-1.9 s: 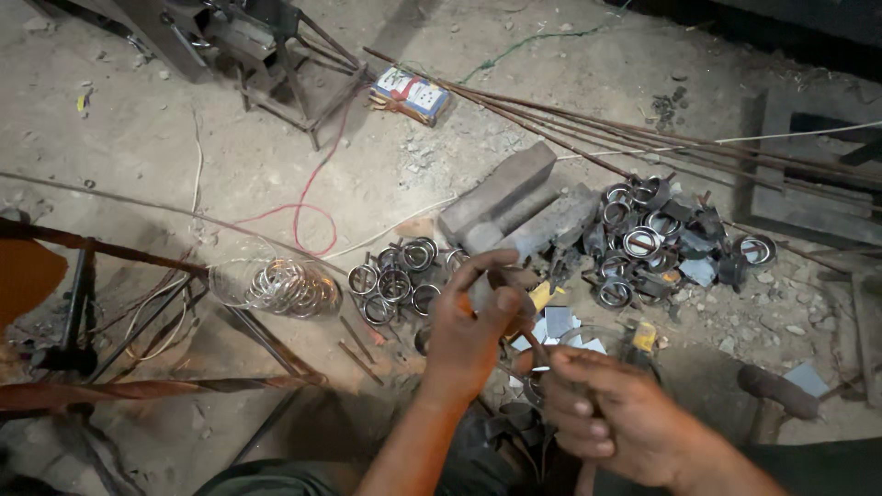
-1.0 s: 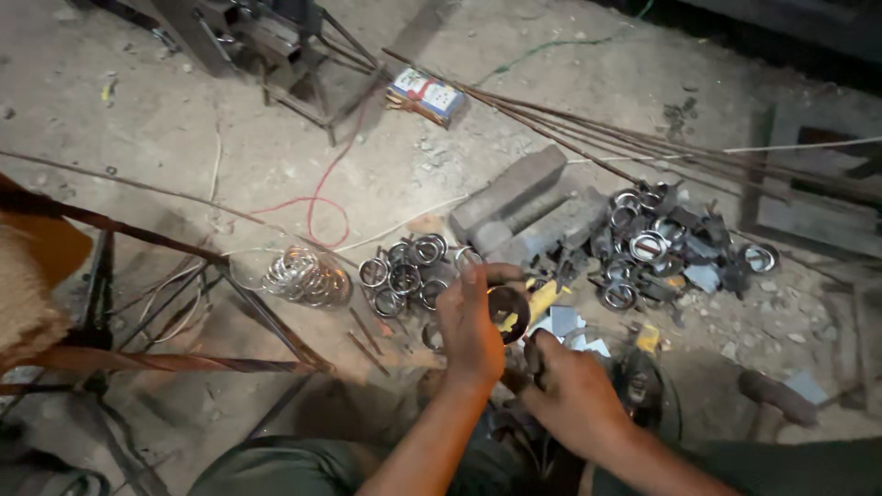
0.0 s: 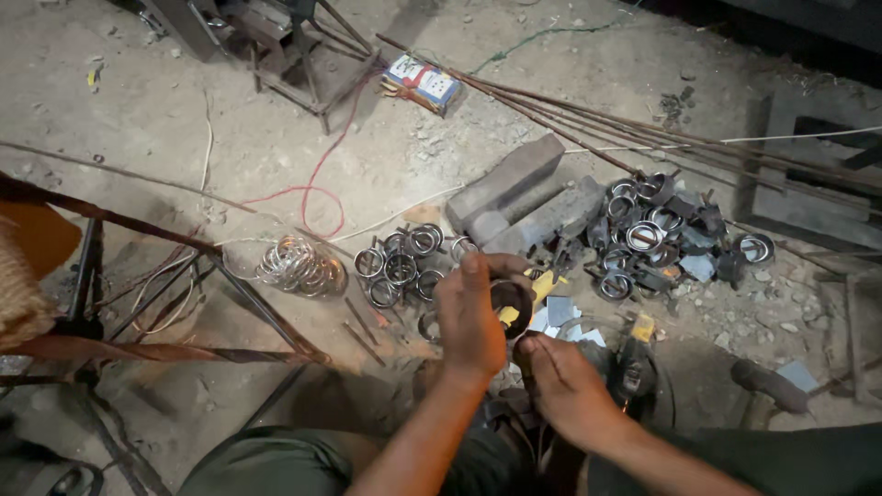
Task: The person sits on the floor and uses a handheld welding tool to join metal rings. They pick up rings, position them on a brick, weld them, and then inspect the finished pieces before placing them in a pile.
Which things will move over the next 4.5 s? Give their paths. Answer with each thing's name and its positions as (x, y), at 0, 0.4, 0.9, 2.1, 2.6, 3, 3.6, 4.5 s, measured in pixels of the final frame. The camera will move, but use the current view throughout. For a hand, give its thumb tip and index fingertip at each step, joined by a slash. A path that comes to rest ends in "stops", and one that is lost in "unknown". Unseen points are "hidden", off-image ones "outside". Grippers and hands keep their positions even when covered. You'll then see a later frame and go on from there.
short metal rod: (525, 353) (538, 319) (589, 328) (572, 333) (551, 324) (557, 338) (542, 340) (524, 327)
wide dark metal ring: (507, 309) (459, 285) (522, 301) (500, 303) (506, 300) (509, 307) (509, 314) (509, 319)
left hand: (467, 259)/(520, 271) (391, 241)/(463, 254) (437, 262)/(527, 255) (434, 254)/(527, 258) (457, 249)/(525, 255) (491, 295)/(530, 250) (488, 310)/(532, 236) (474, 301)/(522, 231)
right hand: (524, 342)/(522, 369) (542, 330)/(547, 333) (547, 340)/(557, 340) (571, 347)/(566, 312) (581, 351)/(562, 319) (568, 354)/(568, 378) (559, 358)/(560, 365) (563, 361)/(547, 370)

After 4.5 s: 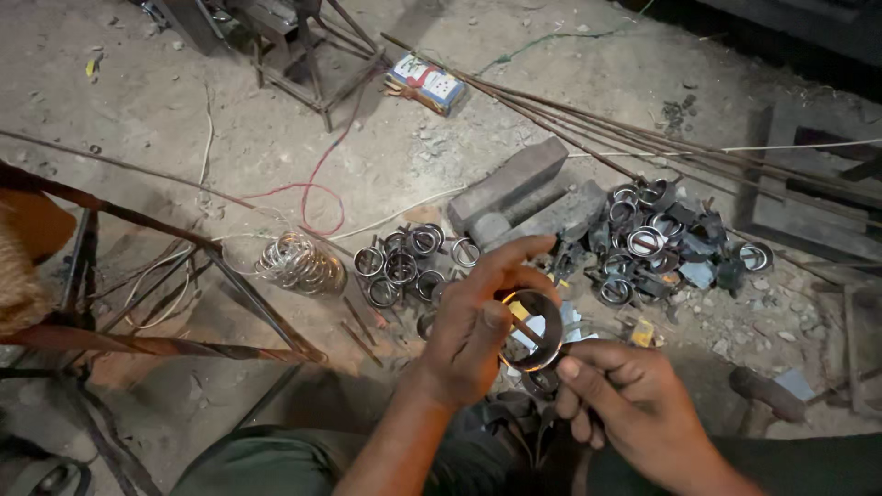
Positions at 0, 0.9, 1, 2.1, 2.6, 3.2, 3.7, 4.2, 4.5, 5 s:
short metal rod: (532, 335) (592, 278) (588, 278) (579, 286) (568, 298) (579, 301) (581, 307) (562, 317) (553, 319) (538, 313)
wide dark metal ring: (528, 329) (575, 252) (574, 251) (565, 265) (553, 273) (562, 278) (561, 293) (557, 296) (548, 308) (523, 292)
thin shiny metal ring: hidden hidden hidden hidden (256, 200) (535, 283) (561, 302) (566, 299) (550, 307) (525, 292)
left hand: (496, 311)/(540, 239) (472, 263)/(462, 255) (467, 288)/(455, 289) (280, 235)/(252, 228) (274, 198)/(247, 195) (569, 281)/(553, 273) (576, 303)/(567, 291) (534, 267)/(572, 254) (495, 257)/(562, 265) (474, 246)/(540, 249)
right hand: (571, 370)/(554, 378) (606, 291)/(595, 297) (603, 287)/(591, 293) (595, 304)/(579, 302) (587, 312)/(568, 309) (597, 317)/(581, 315) (597, 322)/(589, 310) (587, 332)/(564, 349) (578, 342)/(560, 351) (571, 344)/(558, 340)

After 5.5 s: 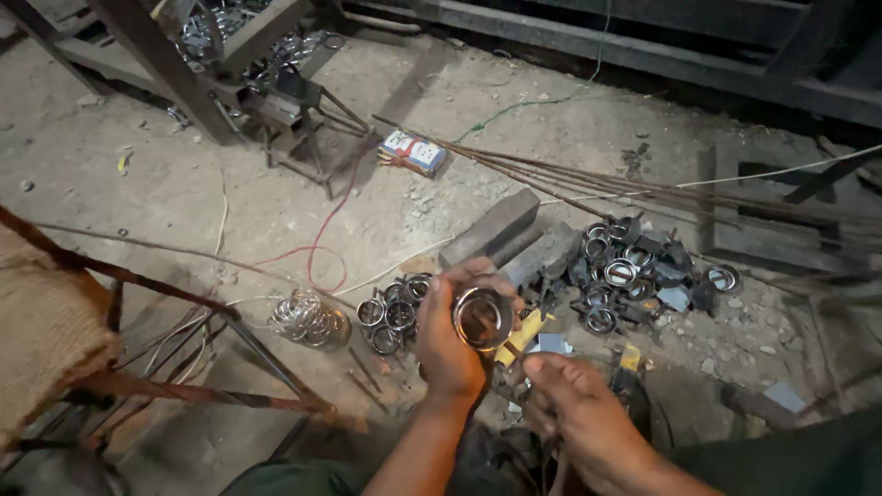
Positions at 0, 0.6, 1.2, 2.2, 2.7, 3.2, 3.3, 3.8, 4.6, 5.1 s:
short metal rod: (504, 343) (505, 331) (530, 332) (535, 334) (549, 327) (550, 327) (542, 328) (501, 344) (526, 340) (530, 339)
wide dark metal ring: (484, 318) (502, 323) (527, 317) (526, 332) (538, 325) (543, 322) (534, 323) (488, 334) (510, 329) (516, 330)
thin shiny metal ring: (481, 318) (501, 321) (485, 331) (486, 312) (483, 321) (480, 330) (489, 328) (487, 334) (476, 310) (505, 323)
left hand: (433, 278)/(482, 266) (453, 282)/(501, 271) (460, 314)/(469, 280) (489, 316)/(504, 289) (516, 320)/(535, 292) (455, 301)/(480, 282) (457, 294)/(503, 288) (427, 294)/(495, 306) (472, 308)/(488, 268) (503, 327)/(526, 285)
right hand: (530, 362)/(526, 387) (540, 366)/(537, 353) (561, 362)/(555, 349) (565, 362)/(565, 347) (580, 347)/(569, 356) (586, 349)/(577, 361) (578, 353)/(570, 370) (537, 381)/(531, 367) (553, 368)/(541, 357) (552, 366)/(539, 356)

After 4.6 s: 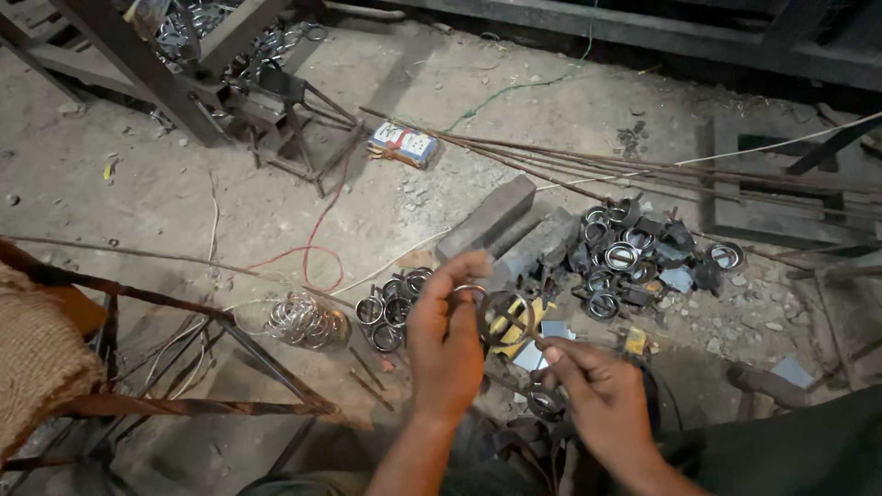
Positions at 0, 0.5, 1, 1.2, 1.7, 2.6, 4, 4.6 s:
short metal rod: (524, 329) (527, 329) (519, 327) (500, 337) stops
wide dark metal ring: (507, 320) (511, 320) (510, 316) (492, 329) (492, 335) (492, 337) (484, 328) (493, 335)
thin shiny metal ring: (469, 303) (498, 314) (510, 315) (491, 329) (492, 335) (492, 338) (483, 329) (494, 335)
left hand: (465, 301)/(479, 259) (497, 318)/(517, 274) (443, 283)/(475, 258) (429, 290)/(492, 278) (431, 293)/(492, 279) (441, 296)/(501, 290) (431, 296)/(487, 288) (433, 302)/(499, 292)
right hand: (552, 355)/(540, 345) (551, 354)/(537, 345) (555, 354)/(529, 352) (537, 366)/(525, 396) (533, 372)/(518, 382) (534, 364)/(519, 390) (534, 370)/(528, 359) (537, 358)/(517, 392)

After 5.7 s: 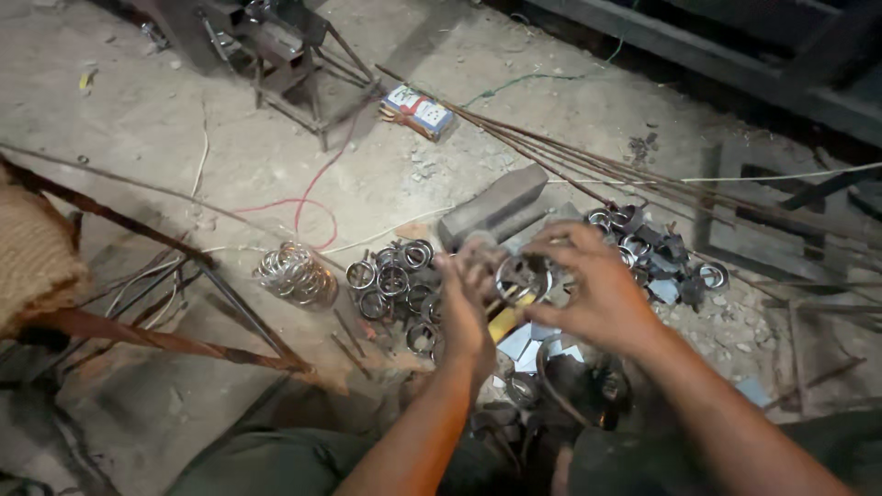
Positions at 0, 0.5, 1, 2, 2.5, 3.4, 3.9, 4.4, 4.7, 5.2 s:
short metal rod: (521, 282) (492, 248) (493, 249) (517, 253) stops
wide dark metal ring: (521, 281) (492, 246) (493, 248) (516, 252) stops
thin shiny metal ring: (478, 282) (442, 259) (450, 256) hidden hidden hidden hidden hidden hidden hidden
yellow and black welding electrode holder: (608, 379) (608, 379) (608, 379) (620, 362) (625, 349) (580, 321) (635, 373) (631, 363) (623, 360) (622, 363)
left hand: (436, 265)/(476, 244) (405, 241)/(427, 228) (415, 243)/(430, 233) (451, 276)/(439, 262) (463, 277)/(456, 267) (486, 285)/(470, 265) (481, 285)/(471, 267) stops
right hand: (527, 318)/(524, 253) (494, 276)/(494, 230) (499, 275)/(494, 232) (612, 353)/(622, 371) (619, 345)/(620, 357) (581, 335)/(593, 331) (619, 367)/(624, 371) (615, 369)/(634, 382) (608, 370)/(628, 382) (607, 369)/(628, 381)

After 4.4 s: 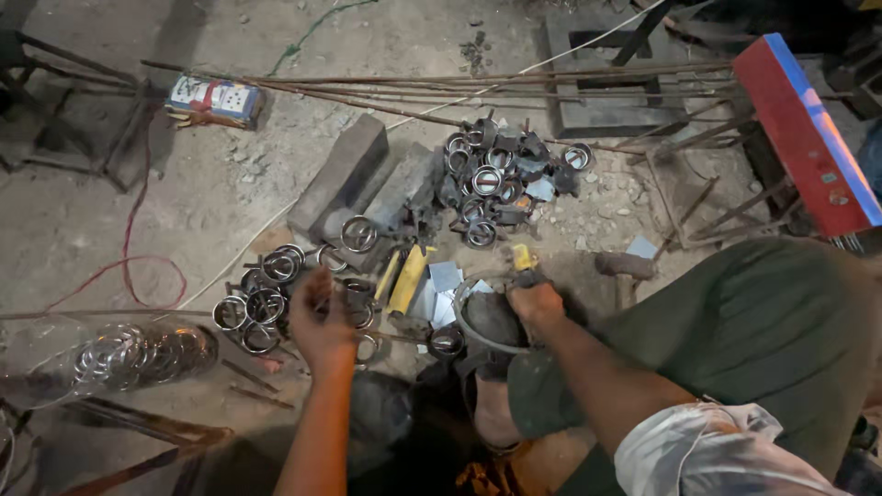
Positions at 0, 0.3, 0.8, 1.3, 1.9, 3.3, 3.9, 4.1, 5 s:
yellow and black welding electrode holder: (526, 278) (520, 279) (520, 281) (522, 280) (526, 279) (438, 259) (436, 254) stops
left hand: (342, 288)/(324, 272) (341, 285)/(325, 272) (337, 288)/(322, 273) (334, 288)/(320, 275) (338, 292)/(322, 278) (375, 264)/(362, 258) (338, 256)/(315, 246) (336, 257)/(320, 233) (340, 253)/(333, 234)
right hand: (514, 292)/(536, 294) (509, 296)/(531, 297) (508, 295)/(530, 295) (510, 298)/(529, 300) (515, 296)/(532, 299) (434, 284)/(435, 272) (431, 281)/(439, 268) (432, 278)/(439, 264) (437, 277)/(444, 258)

